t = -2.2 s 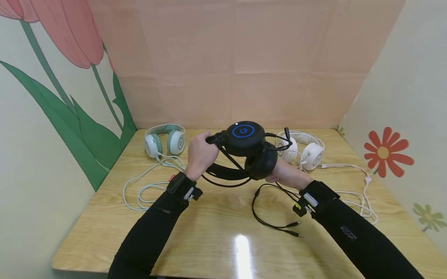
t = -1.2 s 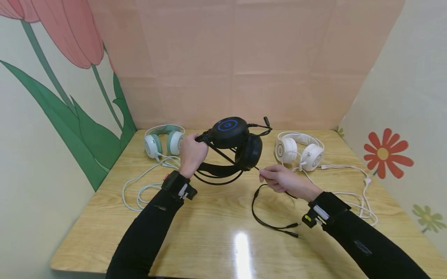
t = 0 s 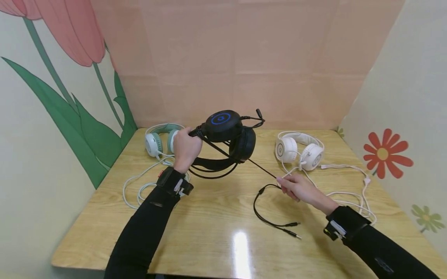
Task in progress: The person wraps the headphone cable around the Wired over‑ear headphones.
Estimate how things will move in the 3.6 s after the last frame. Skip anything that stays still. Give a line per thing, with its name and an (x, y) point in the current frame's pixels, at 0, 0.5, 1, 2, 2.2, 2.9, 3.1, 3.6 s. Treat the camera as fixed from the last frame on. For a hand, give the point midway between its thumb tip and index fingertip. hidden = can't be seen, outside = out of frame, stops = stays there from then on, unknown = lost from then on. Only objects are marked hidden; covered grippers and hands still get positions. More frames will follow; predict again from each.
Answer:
black wired headphones: (222, 143) (222, 142) (228, 142) (235, 148) (236, 152) (241, 162) (242, 163) hidden
left hand: (207, 137) (208, 135) (212, 137) (227, 142) (230, 147) (238, 154) (240, 154) unknown
right hand: (293, 185) (284, 193) (271, 200) (247, 170) (250, 165) (255, 149) (257, 149) unknown

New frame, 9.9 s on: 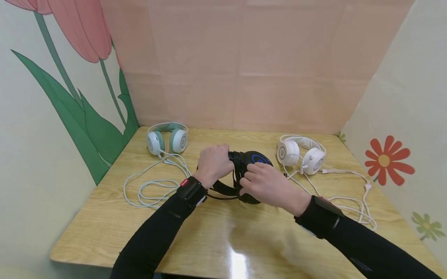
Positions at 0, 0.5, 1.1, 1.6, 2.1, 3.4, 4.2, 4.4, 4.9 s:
black wired headphones: (237, 176) (237, 176) (240, 175) (242, 161) (242, 156) (236, 164) (233, 160) (233, 159) (232, 154)
left hand: (236, 161) (240, 164) (246, 158) (233, 135) (228, 140) (234, 161) (238, 164) (239, 162) (238, 155)
right hand: (255, 190) (253, 180) (254, 170) (266, 154) (270, 151) (258, 164) (259, 161) (259, 159) (257, 154)

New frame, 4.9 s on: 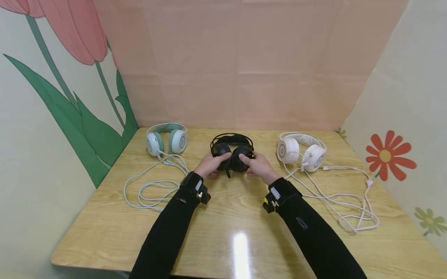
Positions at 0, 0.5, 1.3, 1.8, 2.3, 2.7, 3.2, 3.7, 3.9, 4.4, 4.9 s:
white wired headphones: (302, 151) (302, 151) (302, 151) (302, 151) (302, 151) (302, 151) (300, 151) (300, 151) (301, 151) (300, 148) (293, 138)
left hand: (238, 155) (236, 151) stops
right hand: (257, 153) (256, 149) (257, 146) (258, 148) (277, 135) (323, 127) (322, 152) (320, 153) (325, 152) (325, 144) (322, 136)

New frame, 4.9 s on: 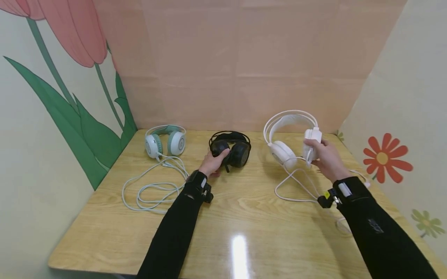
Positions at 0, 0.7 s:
white wired headphones: (293, 141) (275, 135)
right hand: (320, 139) (306, 132)

